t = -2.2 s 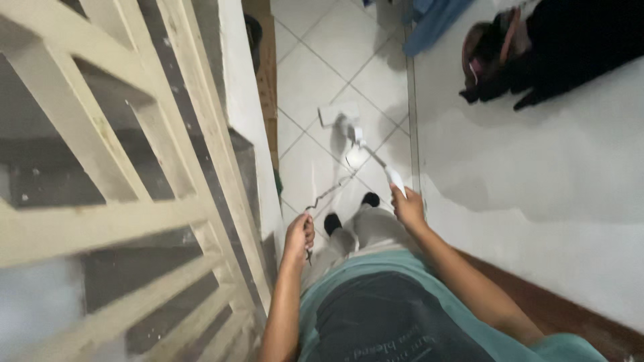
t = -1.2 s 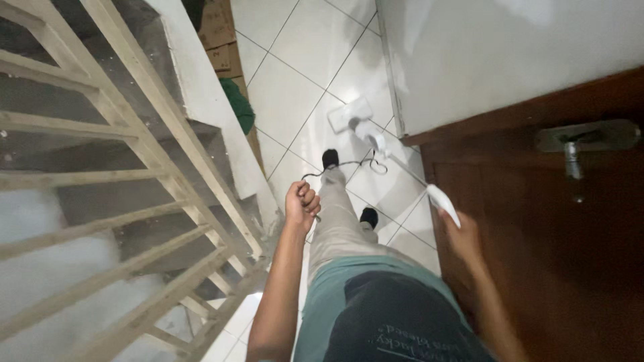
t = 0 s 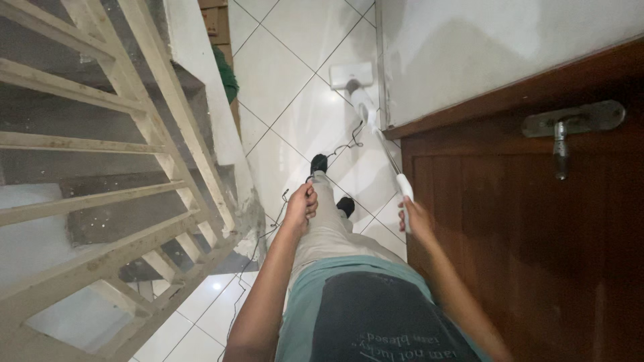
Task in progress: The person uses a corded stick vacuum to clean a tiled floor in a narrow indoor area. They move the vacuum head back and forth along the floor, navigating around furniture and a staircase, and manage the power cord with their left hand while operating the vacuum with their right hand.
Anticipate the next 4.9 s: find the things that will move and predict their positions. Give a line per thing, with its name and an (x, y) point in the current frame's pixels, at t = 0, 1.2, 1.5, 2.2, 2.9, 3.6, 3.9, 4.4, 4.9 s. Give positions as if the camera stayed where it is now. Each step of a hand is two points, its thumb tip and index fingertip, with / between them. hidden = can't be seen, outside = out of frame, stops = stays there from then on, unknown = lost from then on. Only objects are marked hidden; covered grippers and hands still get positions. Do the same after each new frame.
white stick vacuum: (371, 119) (334, 128) (301, 110) (322, 167) (286, 162) (267, 161) (279, 181) (319, 248) (310, 269)
black power cord: (328, 159) (299, 182) (284, 182) (286, 202) (271, 212) (264, 222) (267, 235) (285, 270) (279, 302)
left hand: (309, 182)/(308, 194) (281, 205)/(282, 217) (274, 217)/(276, 229) (269, 228)/(272, 239) (261, 242)/(265, 254) (260, 252)/(264, 263) (259, 259)/(264, 270) (264, 290)/(267, 302) (262, 324)/(265, 337)
right hand: (406, 198)/(399, 208) (404, 158)/(410, 166) (356, 151)/(361, 161) (394, 185)/(403, 192) (350, 152)/(371, 152) (329, 153)/(355, 155) (349, 195)/(366, 200) (385, 264)/(397, 275) (371, 289)/(384, 294)

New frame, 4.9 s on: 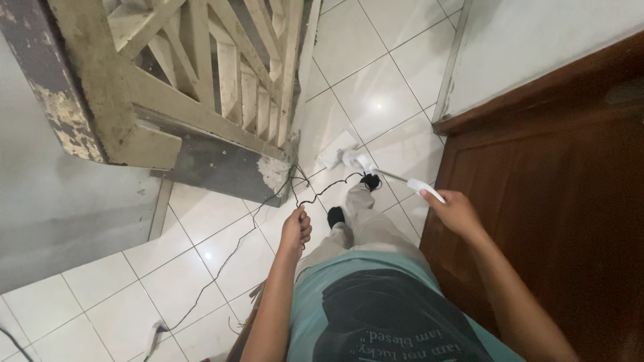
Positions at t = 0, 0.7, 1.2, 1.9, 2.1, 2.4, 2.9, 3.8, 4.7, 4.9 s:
white stick vacuum: (367, 165) (348, 136) (350, 116) (378, 121) (368, 116) (361, 121) (386, 144) (379, 12) (370, 9) (364, 46)
black power cord: (324, 191) (315, 185) (326, 173) (335, 167) (336, 158) (336, 153) (344, 155) (346, 60) (345, 75) (344, 96)
left hand: (302, 206)/(301, 218) (294, 210)/(296, 223) (309, 200)/(312, 212) (316, 183)/(318, 196) (317, 179)/(317, 191) (314, 175)/(315, 188) (316, 168)/(315, 179) (337, 94)/(337, 108) (335, 107)/(340, 118) (332, 117)/(335, 129)
right hand: (424, 193)/(429, 209) (410, 144)/(421, 149) (408, 116)/(423, 113) (422, 159)/(429, 168) (407, 159)/(410, 173) (401, 168)/(404, 182) (435, 185)/(431, 200) (415, 54)/(412, 74) (394, 43)/(391, 64) (397, 88)/(395, 107)

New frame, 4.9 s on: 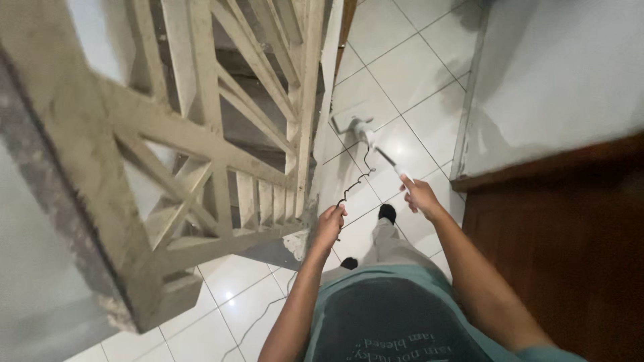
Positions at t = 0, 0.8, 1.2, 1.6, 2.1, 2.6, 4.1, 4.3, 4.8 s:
white stick vacuum: (369, 139) (414, 280) (434, 252) (440, 238) (456, 323) (466, 337) (363, 336) (334, 355) outside
black power cord: (352, 186) (358, 261) (367, 267) (383, 262) (401, 292) (403, 310) (303, 322) (287, 336) (281, 339)
left hand: (341, 206)/(345, 217) (320, 257)/(321, 267) (330, 272)/(330, 282) (351, 279)/(348, 290) (371, 284)/(367, 294) (360, 293)/(355, 307) (281, 305)/(271, 312) (270, 313)/(260, 320) (257, 314)/(246, 321)
right hand: (403, 175)/(402, 190) (448, 334)/(437, 341) (451, 316)/(441, 328) (439, 317)/(430, 326) outside outside outside outside outside

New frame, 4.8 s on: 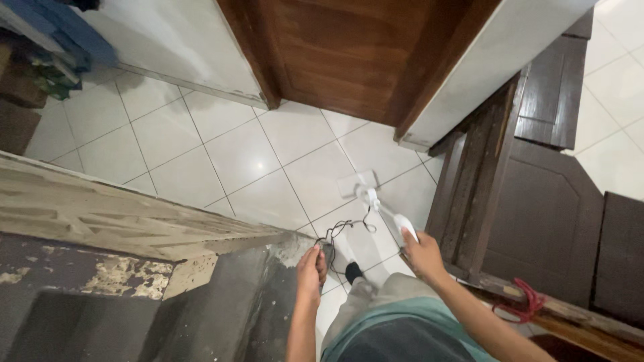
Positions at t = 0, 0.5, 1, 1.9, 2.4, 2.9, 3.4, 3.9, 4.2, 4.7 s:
white stick vacuum: (374, 200) (367, 172) (405, 250) (426, 336) (371, 265) (324, 218) (278, 193) (307, 207) (342, 225) (336, 233)
black power cord: (340, 224) (344, 224) (374, 292) (381, 340) (352, 285) (322, 257) (302, 246) (311, 253) (324, 258) (318, 285)
left hand: (316, 247)/(321, 259) (328, 271)/(332, 282) (338, 325)/(343, 336) (338, 355)/outside (330, 314)/(335, 325) (313, 295)/(320, 305) (315, 286)/(324, 294) (307, 282)/(315, 289) (307, 286)/(315, 294) (315, 322)/(322, 332)
right hand: (403, 230)/(406, 247) (398, 220)/(398, 230) (436, 306)/(436, 314) outside (424, 295)/(435, 313) (381, 227)/(394, 242) (336, 205)/(347, 212) (371, 213)/(384, 217) (404, 221)/(419, 224) (394, 250)/(403, 259)

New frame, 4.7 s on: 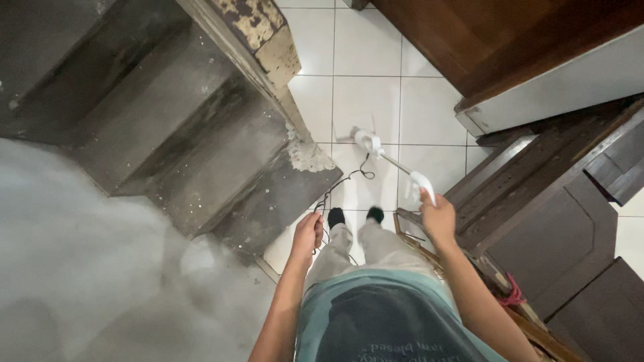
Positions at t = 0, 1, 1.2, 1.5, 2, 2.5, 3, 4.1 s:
white stick vacuum: (375, 148) (396, 241) (408, 285) (421, 322) (410, 310) (401, 259) (399, 323) (386, 360)
black power cord: (337, 183) (366, 296) (370, 326) (371, 342) (355, 350) (364, 346) outside outside
left hand: (317, 212)/(320, 223) (336, 309)/(340, 321) (335, 337)/(340, 347) (333, 347)/(338, 358) outside outside outside outside
right hand: (423, 190)/(423, 203) (427, 291)/(426, 296) (438, 328)/(435, 331) (455, 352)/(451, 359) (440, 345)/(435, 352) (422, 311)/(418, 312) outside outside

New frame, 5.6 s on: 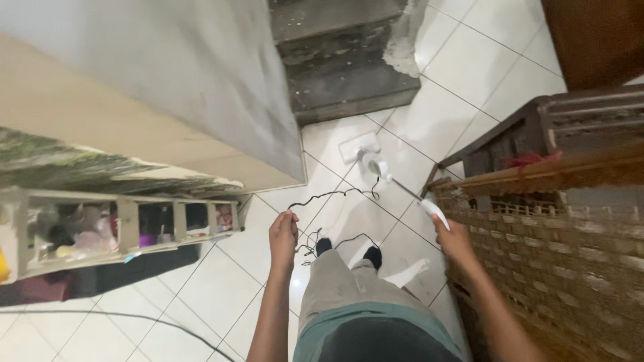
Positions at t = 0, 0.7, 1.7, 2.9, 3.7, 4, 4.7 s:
white stick vacuum: (383, 172) (342, 202) (284, 180) (318, 244) (332, 183) (344, 204) outside
black power cord: (328, 193) (294, 212) (247, 220) (276, 241) (285, 228) (291, 252) (328, 320)
left hand: (287, 211)/(296, 222) (261, 220)/(269, 230) (230, 239)/(237, 251) (244, 239)/(248, 252) (260, 257)/(262, 271) (265, 269)/(266, 282) (292, 287)/(290, 300)
right hand: (435, 217)/(438, 235) (379, 251)/(383, 267) (315, 212)/(318, 226) (344, 297)/(344, 309) (349, 232)/(348, 244) (356, 268)/(355, 279) outside

